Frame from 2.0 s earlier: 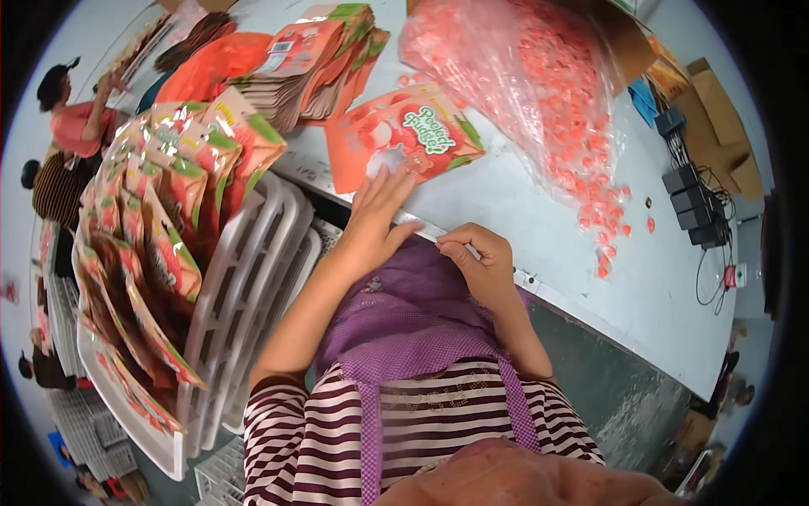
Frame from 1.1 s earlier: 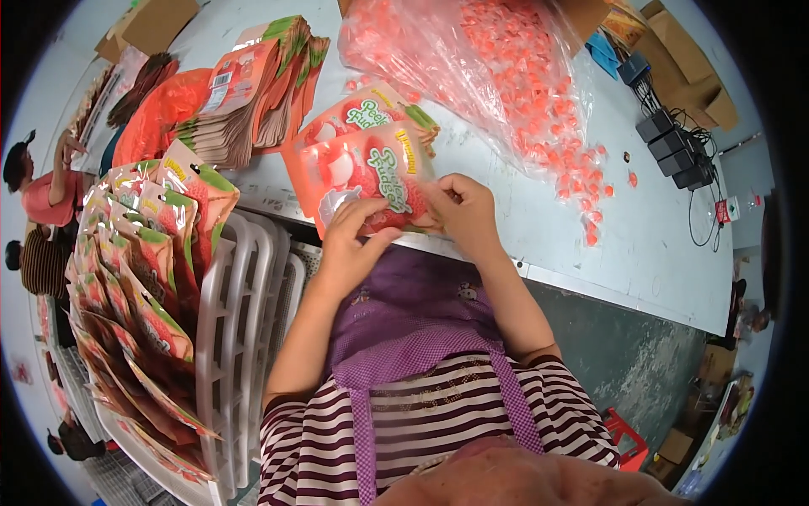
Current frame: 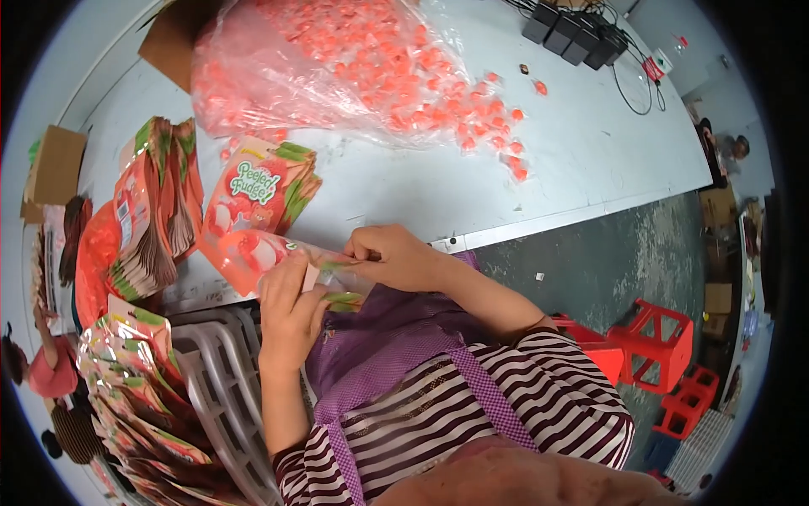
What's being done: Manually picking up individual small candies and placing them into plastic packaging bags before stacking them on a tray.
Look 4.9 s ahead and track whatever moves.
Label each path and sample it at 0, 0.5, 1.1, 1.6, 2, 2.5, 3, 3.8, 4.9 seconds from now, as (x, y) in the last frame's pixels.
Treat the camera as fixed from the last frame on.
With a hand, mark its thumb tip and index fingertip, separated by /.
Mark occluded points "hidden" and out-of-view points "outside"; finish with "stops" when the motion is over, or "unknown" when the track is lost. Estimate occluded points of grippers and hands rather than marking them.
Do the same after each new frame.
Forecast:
orange Peeled Fudge pouch: (288, 263) (277, 254) stops
small bunch of wrapped pink candies: hidden (506, 162) (474, 187) (382, 195) stops
left hand: (323, 297)/(316, 283) (294, 246)/(292, 246) stops
right hand: (361, 262)/(361, 249) (492, 183)/(501, 162) (468, 193)/(474, 176) (476, 158)/(483, 136) (464, 177)/(469, 153) (467, 158)/(475, 136) (429, 200)/(435, 167) (426, 239)/(425, 173) (459, 191)/(461, 165)

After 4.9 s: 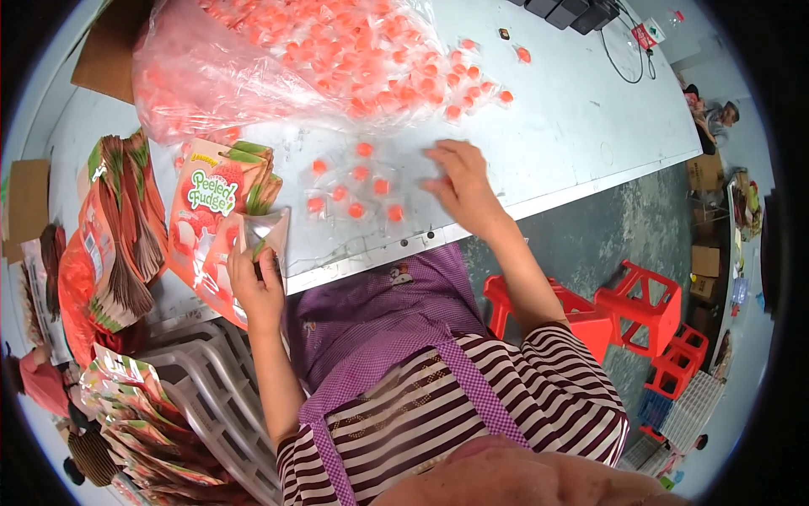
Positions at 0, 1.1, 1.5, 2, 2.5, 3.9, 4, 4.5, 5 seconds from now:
orange Peeled Fudge pouch: (243, 263) (243, 262) (243, 263) (243, 263) (243, 262) (246, 262) (244, 261) (246, 264) (269, 267)
handful of wrapped pink candies: hidden (431, 171) (431, 171) (431, 171) (431, 171) (390, 185) stops
left hand: (263, 252)/(256, 249) (265, 251)/(258, 250) (265, 252)/(257, 250) (266, 252)/(258, 249) (265, 253)/(259, 250) (269, 250)/(261, 247) (268, 250)/(260, 248) (270, 257)/(259, 243) (310, 259)/(295, 248)
right hand: (436, 174)/(438, 146) (485, 115)/(491, 92) (472, 157)/(482, 133) (447, 150)/(449, 118) (436, 138)/(448, 105) (398, 206)/(384, 155) (397, 218)/(380, 162) (384, 202)/(374, 172) (391, 188)/(387, 168)

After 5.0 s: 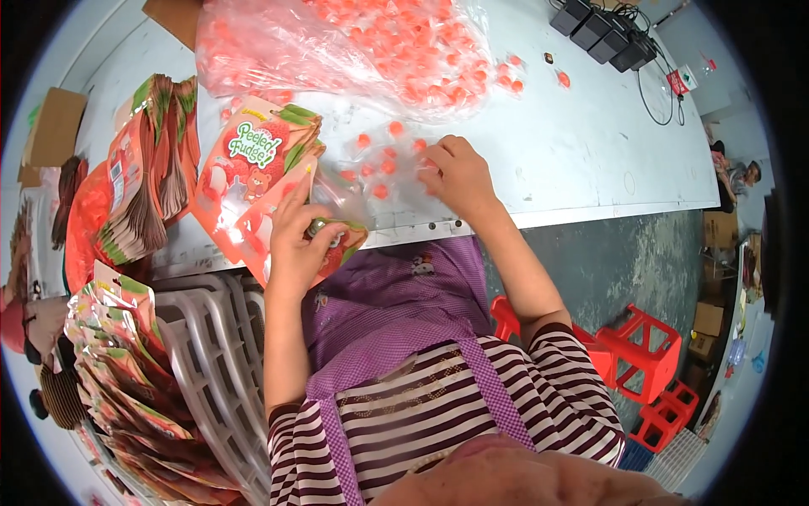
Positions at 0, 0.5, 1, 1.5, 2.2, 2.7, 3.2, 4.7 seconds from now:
orange Peeled Fudge pouch: (293, 228) (295, 227) (293, 224) (299, 228) (291, 224) (298, 224) (303, 225) (313, 248)
handful of wrapped pink candies: (427, 162) (423, 167) (430, 170) (440, 137) (353, 178) (352, 192) (353, 190) hidden
left hand: (336, 228)/(323, 214) (340, 225)/(327, 215) (342, 218)/(334, 207) (345, 218)/(341, 208) (341, 207)/(338, 198) (355, 214)/(355, 206) (359, 212)/(354, 206) (298, 229)/(285, 232)
right hand: (425, 178)/(424, 158) (409, 203)/(403, 156) (421, 167)/(424, 158) (449, 102)/(438, 105) (359, 168)/(361, 167) (354, 174)/(362, 169) (356, 167)/(360, 173) (321, 296)/(322, 239)

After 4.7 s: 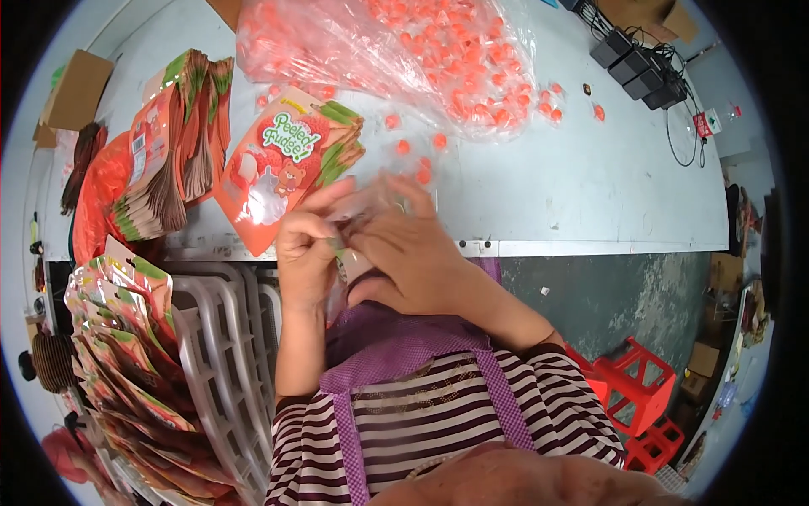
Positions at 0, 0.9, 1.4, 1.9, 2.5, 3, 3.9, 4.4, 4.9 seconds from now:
orange Peeled Fudge pouch: (348, 253) (281, 243) (327, 206) (328, 202) (343, 196) (340, 237) (373, 298) (374, 315) (396, 293)
small bunch of wrapped pink candies: (416, 148) (385, 168) (392, 173) (417, 166) (412, 144) (367, 199) hidden hidden hidden
left hand: (334, 232)/(320, 233) (265, 271)/(252, 270) (333, 233)/(330, 228) (345, 216)/(341, 196) (392, 224)/(391, 210) (359, 221)/(363, 219) (383, 306)/(381, 302) (382, 320)/(380, 320) (396, 338)/(409, 283)
right hand: (352, 304)/(359, 246) (379, 213)/(379, 155) (378, 184)/(385, 171) (415, 161)/(409, 145) (412, 139)/(402, 124) (384, 190)/(381, 183) (405, 356)/(400, 304) (425, 322)/(416, 315) (437, 305)/(412, 292)

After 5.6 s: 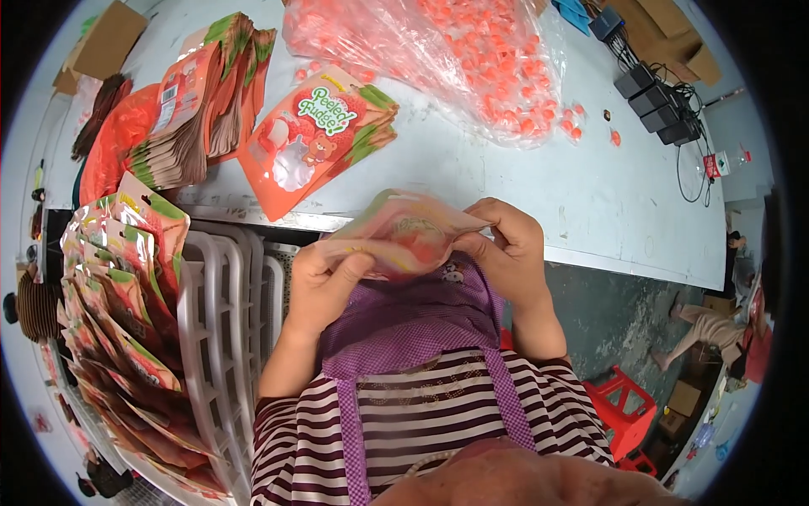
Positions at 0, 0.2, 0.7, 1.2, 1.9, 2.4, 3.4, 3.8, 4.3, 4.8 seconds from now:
orange Peeled Fudge pouch: (402, 240) (395, 245) (402, 247) (402, 271) (412, 281) hidden (147, 438) (152, 441) hidden hidden
orange Peeled Fudge pouch: (310, 133) (310, 133) (310, 133) (310, 133) (310, 133) (310, 133) (310, 133) (310, 133) (306, 137) (326, 144)
left hand: (368, 259)/(379, 246) (366, 255)/(367, 245) (375, 250)/(376, 234) (382, 276)/(378, 259) (389, 314)/(391, 253) (96, 490)/(86, 477) (136, 458)/(139, 439) (117, 439)/(109, 413) (126, 473)/(120, 445) outside
right hand: (451, 245)/(456, 224) (454, 228)/(461, 221) (440, 238)/(449, 216) (417, 267)/(423, 258) (477, 246)/(478, 246) (413, 196)/(398, 192) (366, 229)/(362, 230) (385, 223)/(378, 226) (356, 126)/(367, 83) (356, 155)/(363, 100)

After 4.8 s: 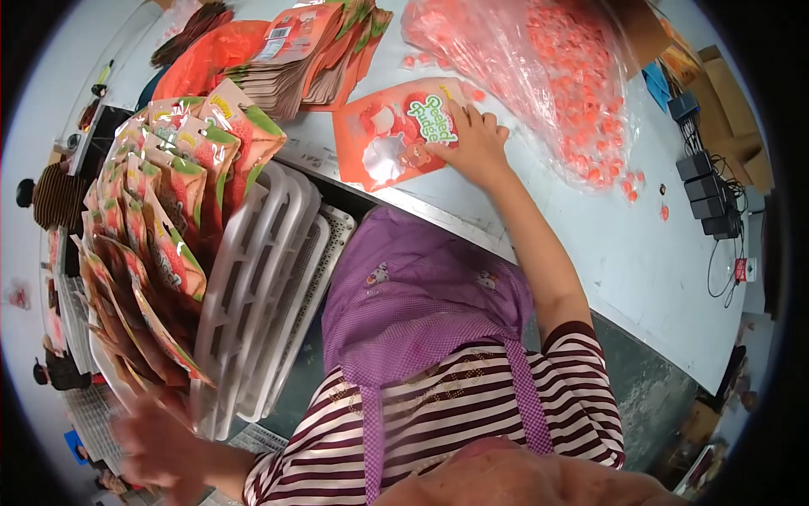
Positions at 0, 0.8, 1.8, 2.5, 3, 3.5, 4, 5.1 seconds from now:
orange Peeled Fudge pouch: (404, 133) (407, 155) (389, 219) (411, 217) (395, 186) stops
cluster of wrapped pink candies: hidden hidden hidden hidden (577, 164) (546, 198) (537, 231) (510, 224)
left hand: outside/(151, 476) (387, 198)/(394, 174) (407, 244)/(402, 239) (427, 259)/(431, 245) (430, 186)/(420, 182) stops
right hand: (431, 151)/(450, 103) (467, 169)/(473, 167) (441, 238)/(456, 236) (465, 235)/(485, 241) (573, 160)/(585, 143) (550, 206)/(555, 193) (545, 255)/(561, 239) (552, 237)/(580, 219)

